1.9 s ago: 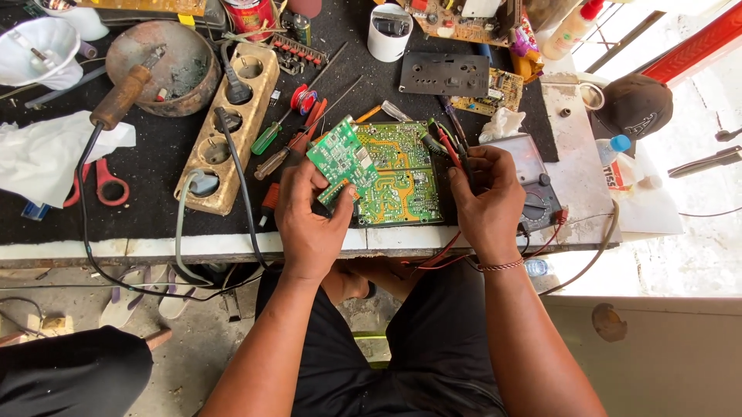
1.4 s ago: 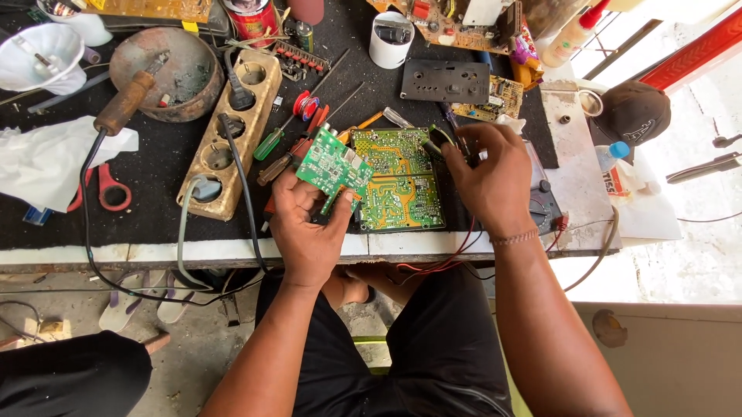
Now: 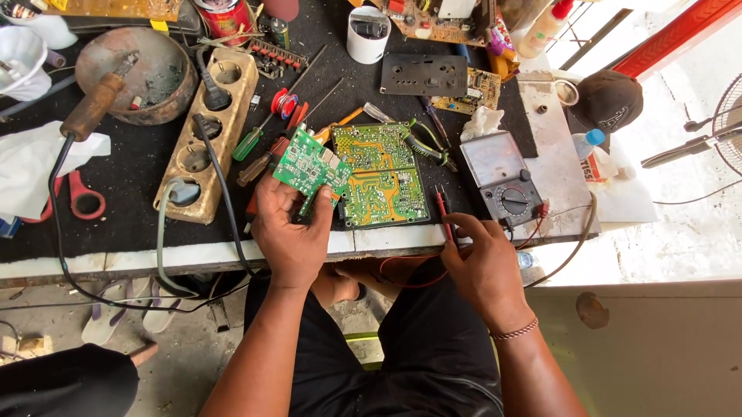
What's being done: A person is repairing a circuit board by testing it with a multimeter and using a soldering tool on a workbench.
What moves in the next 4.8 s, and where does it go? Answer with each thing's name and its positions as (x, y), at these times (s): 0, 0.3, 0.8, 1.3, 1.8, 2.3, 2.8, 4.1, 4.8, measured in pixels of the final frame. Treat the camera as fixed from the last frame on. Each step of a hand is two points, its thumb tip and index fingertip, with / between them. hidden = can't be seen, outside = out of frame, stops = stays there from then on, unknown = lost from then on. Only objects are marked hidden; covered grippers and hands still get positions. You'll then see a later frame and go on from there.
small green circuit board: (311, 168) (311, 169) (313, 170) (314, 170) (314, 172) (311, 171) (313, 170) (332, 178) (336, 182)
red and black multimeter probes: (445, 215) (441, 230) (677, 39) (602, 32) (513, 111) stops
translucent purple tester screwdriver: (435, 119) (435, 119) (435, 119) (435, 119) (435, 119) (432, 111) (421, 119) hidden (422, 223)
left hand: (322, 196)/(285, 174) (326, 195)/(288, 172) (327, 194)/(293, 175) (328, 192)/(293, 170) (329, 195)/(292, 173) (321, 197)/(284, 178) (329, 194)/(292, 169) (326, 194)/(290, 146) (371, 213)/(311, 136)
right hand: (450, 245)/(448, 217) (452, 258)/(456, 225) (664, 54)/(677, 32) outside (517, 123)/(524, 118) (435, 133)/(437, 123) (442, 120)/(435, 121) (364, 215)/(367, 181) (439, 191)/(415, 160)

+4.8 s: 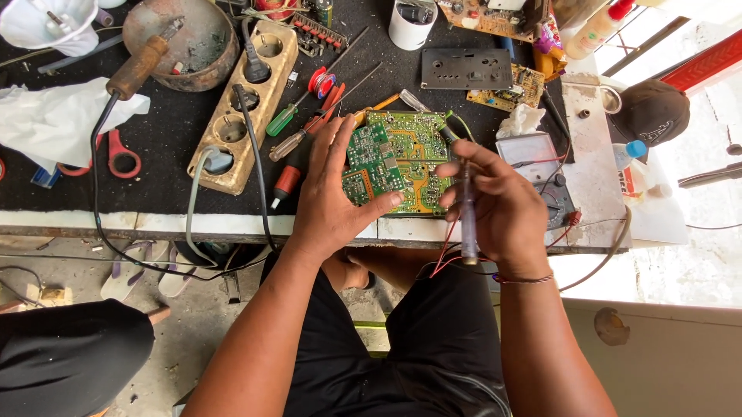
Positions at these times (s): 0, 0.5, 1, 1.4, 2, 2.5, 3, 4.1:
translucent purple tester screwdriver: (467, 208) (484, 202) (472, 183) (475, 174) (491, 191) (510, 165) (494, 134) (481, 139)
left hand: (403, 198)/(350, 112) (401, 197)/(365, 123) (385, 186)/(308, 116) (360, 173)/(344, 147) (373, 174)/(341, 139) (395, 180)/(370, 150) (391, 177)/(368, 151) (393, 172)/(371, 148)
right hand: (476, 182)/(453, 149) (444, 168)/(437, 154) (413, 183)/(420, 148) (415, 170)/(428, 127) (437, 173)/(437, 163) (449, 156)/(443, 150) (438, 143)/(435, 141) (435, 144)/(434, 145)

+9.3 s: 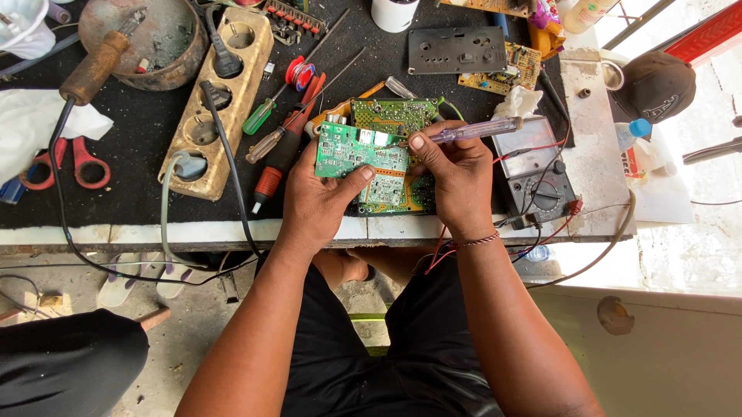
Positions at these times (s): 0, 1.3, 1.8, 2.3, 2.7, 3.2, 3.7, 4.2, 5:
translucent purple tester screwdriver: (465, 132) (459, 147) (457, 149) stops
right hand: (410, 135)/(418, 136) (405, 141)/(427, 144) (406, 145)/(428, 147) (401, 145)/(423, 146) stops

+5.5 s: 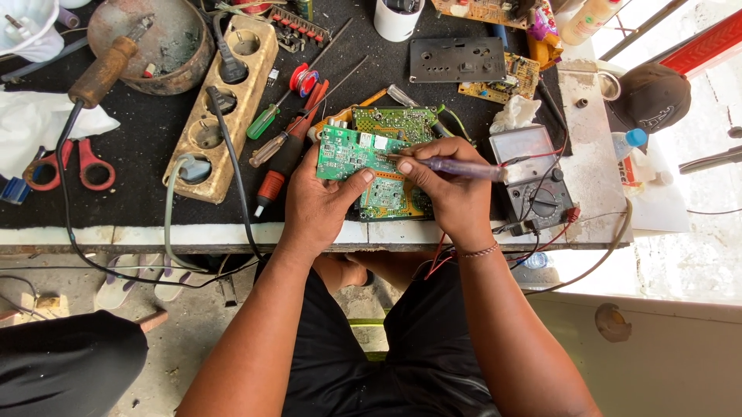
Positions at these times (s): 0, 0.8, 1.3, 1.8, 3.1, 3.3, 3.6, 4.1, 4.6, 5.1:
translucent purple tester screwdriver: (449, 166) (411, 210) (401, 216) (396, 220) (405, 220) (402, 216) (399, 218) (411, 214) (403, 216) (418, 213)
right hand: (398, 163)/(419, 160) (385, 192)/(393, 179) (379, 202)/(381, 181) (381, 208)/(374, 186) (381, 203)/(375, 193) (380, 201)/(374, 190) (378, 200)/(373, 189) (387, 199)/(385, 187) (380, 200)/(377, 189) (389, 196)/(388, 185)

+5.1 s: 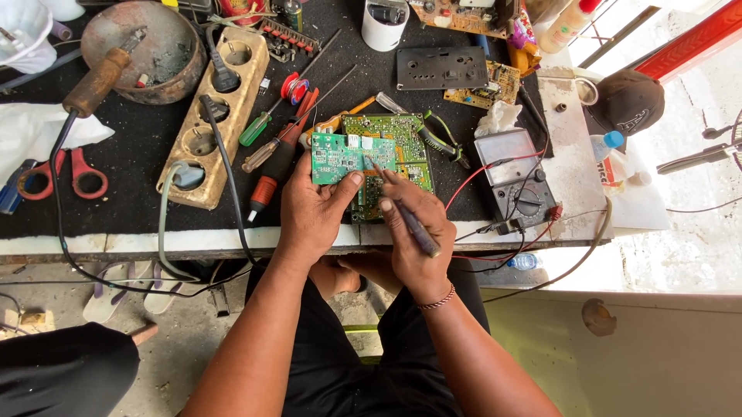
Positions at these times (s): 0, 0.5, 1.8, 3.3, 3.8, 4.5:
right hand: (380, 197)/(379, 187) (373, 191)/(373, 179) (388, 191)/(384, 182) (393, 204)/(391, 197) stops

